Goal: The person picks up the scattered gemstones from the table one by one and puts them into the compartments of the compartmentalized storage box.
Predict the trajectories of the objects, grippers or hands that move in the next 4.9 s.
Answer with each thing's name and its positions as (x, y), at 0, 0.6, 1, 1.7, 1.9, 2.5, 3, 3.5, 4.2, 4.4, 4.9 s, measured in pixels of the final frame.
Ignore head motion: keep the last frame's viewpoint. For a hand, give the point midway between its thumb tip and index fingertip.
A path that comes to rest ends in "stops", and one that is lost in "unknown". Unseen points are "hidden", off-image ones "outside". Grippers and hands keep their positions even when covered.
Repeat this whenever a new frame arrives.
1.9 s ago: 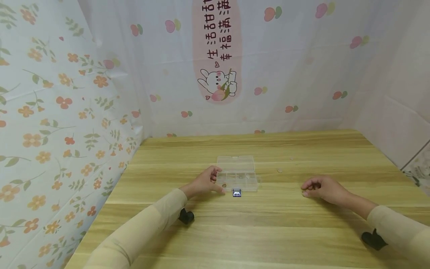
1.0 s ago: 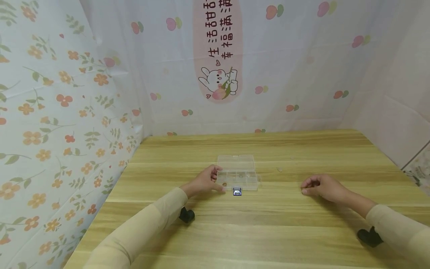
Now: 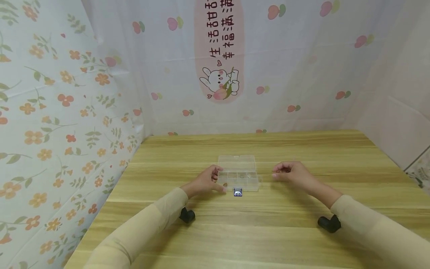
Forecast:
small amber gemstone: (273, 174) (253, 171) (242, 173) (233, 177) (232, 177) (230, 180) (230, 182) stops
right hand: (275, 174) (256, 172) (245, 174) (234, 179) (234, 179) (232, 182) (232, 182) (232, 182) (246, 172) (253, 168) (277, 157)

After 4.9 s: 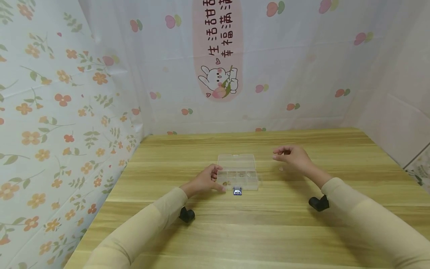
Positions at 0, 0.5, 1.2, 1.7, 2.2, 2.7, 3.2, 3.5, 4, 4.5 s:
right hand: (277, 156) (291, 153) (295, 152) (296, 156) stops

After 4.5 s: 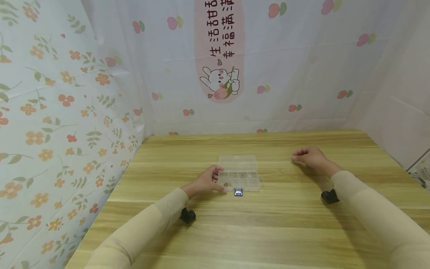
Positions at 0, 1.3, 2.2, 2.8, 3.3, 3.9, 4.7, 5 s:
small pale pink gemstone: (292, 158) (269, 162) (250, 172) (246, 177) (244, 180) (243, 182) hidden hidden
right hand: (296, 157) (272, 163) (253, 174) (249, 178) (246, 180) stops

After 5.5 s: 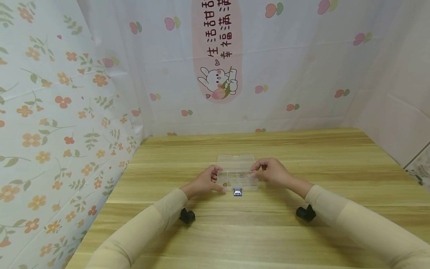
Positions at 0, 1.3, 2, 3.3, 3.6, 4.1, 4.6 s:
clear gemstone: (281, 170) (281, 170) (281, 170) (281, 170) (281, 170) (277, 167) (272, 168)
right hand: (255, 174) (285, 166) (283, 169) (282, 171) (282, 170) (278, 166) (272, 168)

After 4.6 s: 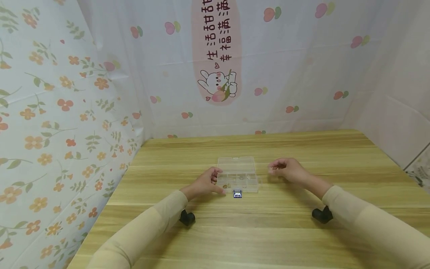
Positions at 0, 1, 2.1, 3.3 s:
clear gemstone: (271, 170) (257, 180) (253, 183) hidden
right hand: (272, 170) (259, 180) (255, 183) unknown

